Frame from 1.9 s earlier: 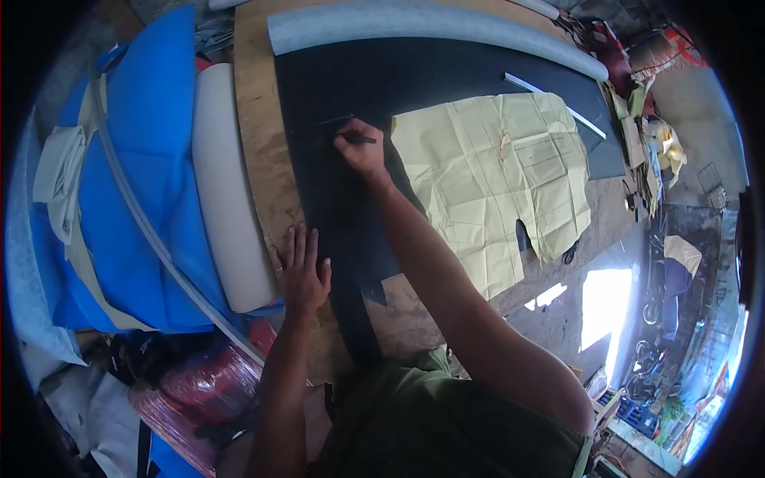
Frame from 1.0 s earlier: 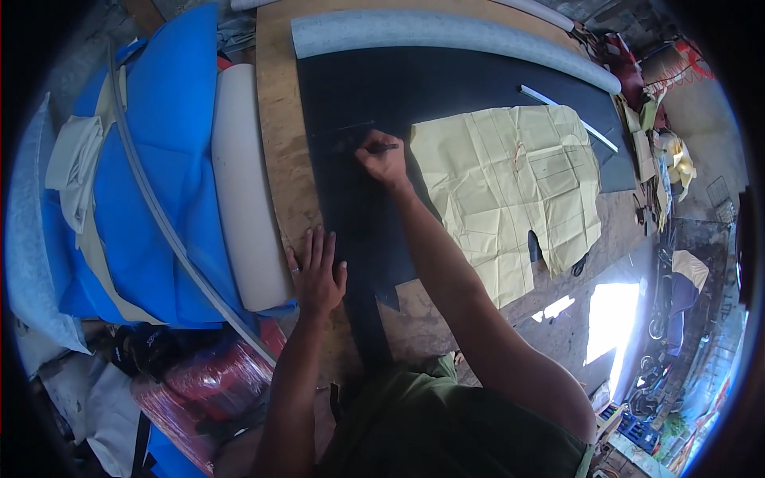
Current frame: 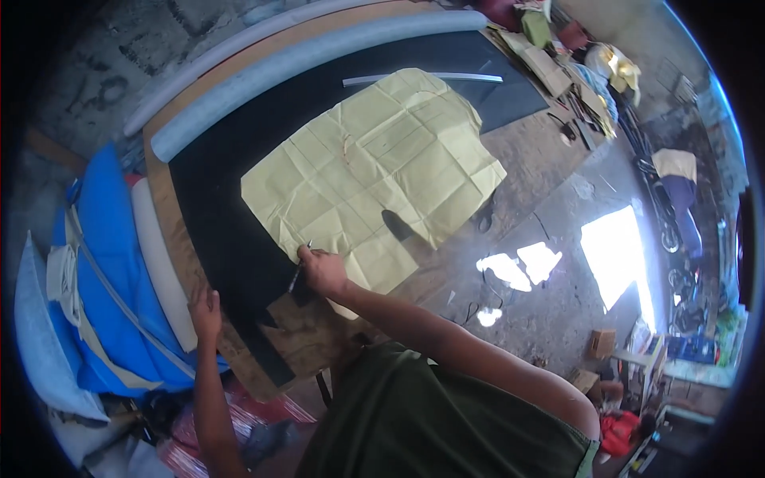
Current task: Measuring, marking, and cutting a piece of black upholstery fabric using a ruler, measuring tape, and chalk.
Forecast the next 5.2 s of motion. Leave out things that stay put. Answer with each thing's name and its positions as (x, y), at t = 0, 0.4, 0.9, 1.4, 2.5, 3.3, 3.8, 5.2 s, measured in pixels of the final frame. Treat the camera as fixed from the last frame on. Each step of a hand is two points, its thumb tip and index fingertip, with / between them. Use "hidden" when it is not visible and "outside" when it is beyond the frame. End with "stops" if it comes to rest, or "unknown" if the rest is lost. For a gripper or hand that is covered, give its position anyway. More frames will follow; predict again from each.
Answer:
black marking pen: (299, 270) (399, 141) (501, 94) hidden (307, 303) (299, 291) stops
yellow paper pattern: (373, 173) (417, 149) (428, 139) stops
long metal ruler: (428, 75) (428, 75) (428, 75) (438, 77) (265, 243) stops
left hand: (221, 293)/(212, 279) (314, 242)/(304, 224) (423, 180)/(401, 148) (350, 237)/(324, 224) (222, 285)/(217, 270) (273, 254)/(254, 230) (275, 257)/(253, 232) (280, 261)/(252, 231)
right hand: (302, 267)/(303, 254) (384, 147)/(388, 135) (494, 94)/(493, 90) (487, 80)/(480, 73) (294, 300)/(295, 281) (292, 294)/(285, 273) stops

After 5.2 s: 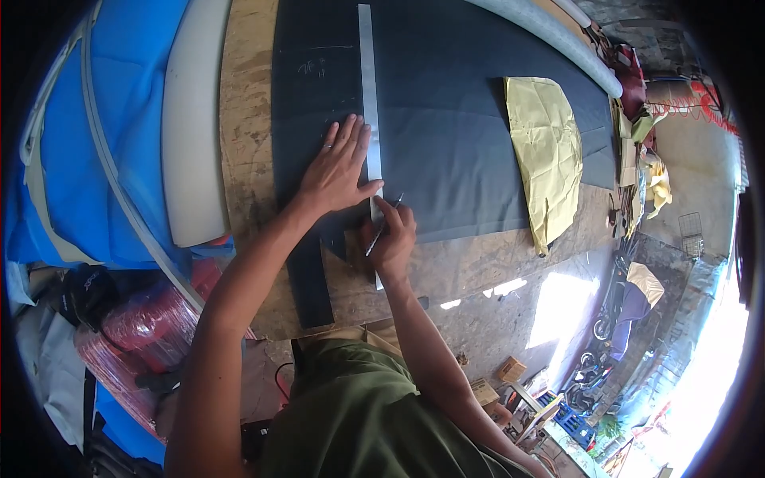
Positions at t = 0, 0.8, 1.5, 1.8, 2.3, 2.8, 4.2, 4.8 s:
black marking pen: (382, 227) (382, 227) (401, 103) (372, 84) (368, 6) (401, 207) (363, 264) (364, 264)
long metal ruler: (373, 146) (373, 144) (375, 142) (374, 139) (377, 137) (373, 142) (344, 187) (345, 187)
right hand: (371, 226)/(378, 199) (371, 227)/(378, 199) (385, 105)/(384, 102) (364, 93)/(366, 96) (356, 28)/(359, 28) (383, 222)/(392, 199) (345, 272)/(357, 244) (346, 271)/(358, 243)

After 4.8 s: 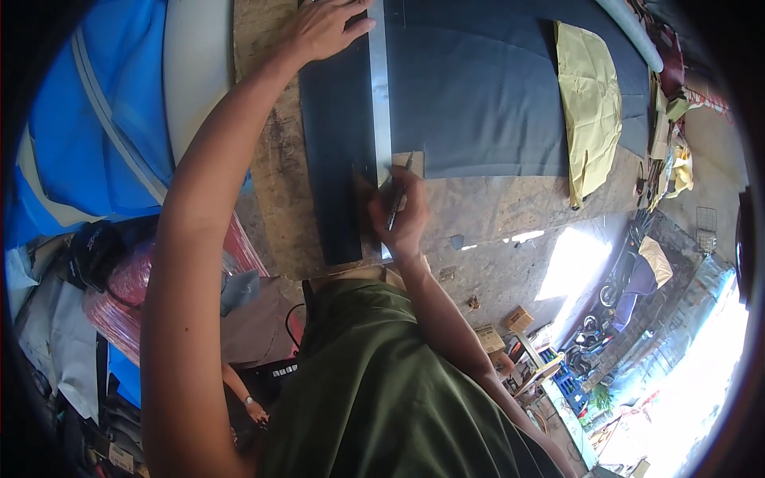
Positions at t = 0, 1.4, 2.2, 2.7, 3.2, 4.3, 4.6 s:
black marking pen: (399, 195) (398, 192) (399, 191) (400, 191) (370, 67) (442, 160) (481, 142)
long metal ruler: (381, 108) (381, 105) (380, 105) (379, 102) (383, 103) (431, 77) (519, 72)
left hand: (368, 32)/(365, 13) (369, 36)/(366, 10) (371, 34)/(371, 4) (371, 29)/outside (370, 26)/outside (364, 11)/outside (482, 297)/(496, 309)
right hand: (378, 202)/(394, 170) (376, 198)/(391, 170) (377, 200)/(391, 170) (379, 192)/(397, 165) (360, 63)/(366, 56) (441, 172)/(455, 146) (501, 116)/(526, 95)

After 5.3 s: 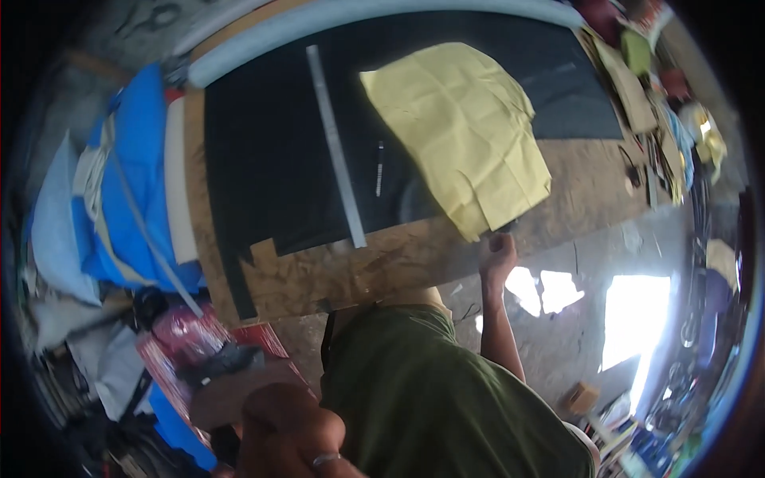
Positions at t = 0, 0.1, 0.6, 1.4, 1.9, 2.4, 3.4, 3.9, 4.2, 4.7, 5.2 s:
large black scissors: (504, 227) (499, 232) (451, 264) (363, 318) (266, 292) (264, 282) (261, 270) (256, 255) (254, 254) (249, 237) (246, 227)
left hand: outside outside (184, 293)/(181, 284) (233, 253)/(233, 235) (240, 259)/(243, 241) unknown
right hand: (488, 240)/(493, 241) (487, 233)/(497, 234) (490, 221)/(501, 218) (360, 336)/(364, 307) (274, 321)/(280, 295) (270, 314)/(277, 288) (266, 301)/(273, 275) (263, 285)/(268, 261) (260, 279)/(265, 256) (253, 266)/(260, 244) (247, 258)/(256, 234)

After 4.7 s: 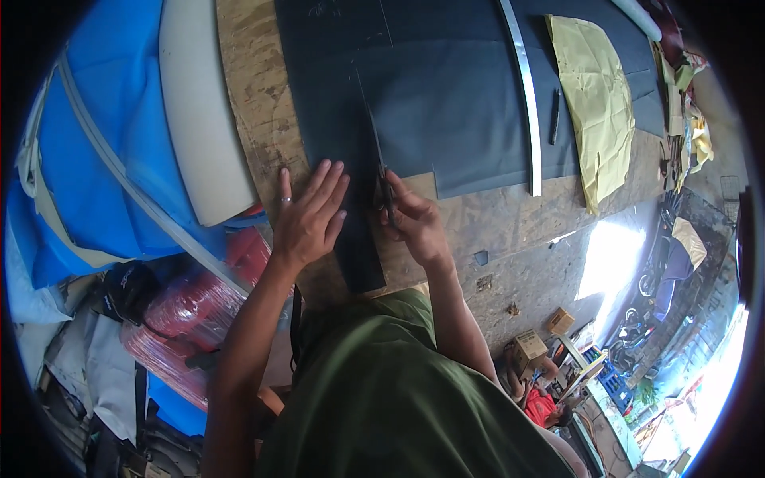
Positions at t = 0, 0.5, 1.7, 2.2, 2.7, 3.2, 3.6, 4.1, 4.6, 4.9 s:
large black scissors: (381, 170) (376, 157) (357, 144) (343, 130) (338, 117) (329, 103) (327, 96) (329, 83) (326, 68) (330, 67)
left hand: (343, 214)/(347, 179) (332, 207)/(343, 182) (310, 135)/(330, 63) (306, 139)/(329, 66) (303, 138)/(327, 66) (284, 139)/(311, 73) (283, 118)/(310, 73) (287, 96)/(302, 76) stops
right hand: (387, 216)/(387, 180) (379, 204)/(383, 165) (350, 186)/(362, 148) (323, 172)/(346, 139) (320, 153)/(345, 126) (294, 133)/(329, 113) (294, 120)/(327, 105) (285, 106)/(322, 96) (280, 83)/(320, 81) (280, 79)/(324, 79)

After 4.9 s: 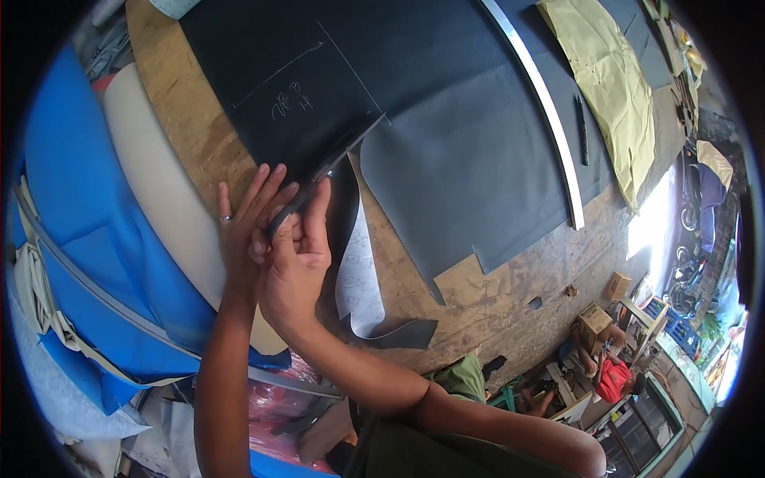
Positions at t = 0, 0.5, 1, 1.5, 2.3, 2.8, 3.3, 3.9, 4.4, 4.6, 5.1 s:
large black scissors: (325, 173) (370, 182) (412, 160) (410, 154) (386, 112) (375, 97) (374, 90) (395, 5) (387, 6) (371, 12) (344, 26)
left hand: (295, 219)/(299, 187) (300, 213)/(294, 175) (297, 224)/(291, 171) (299, 226)/(293, 172) (303, 231)/(295, 176) unknown
right hand: (277, 218)/(324, 184) (381, 224)/(351, 221) (443, 208)/(421, 171) (433, 202)/(418, 162) (410, 161)/(397, 123) (398, 141)/(385, 106) (406, 131)/(384, 100) outside outside/(387, 2) outside/(374, 7) (403, 0)/(350, 18)

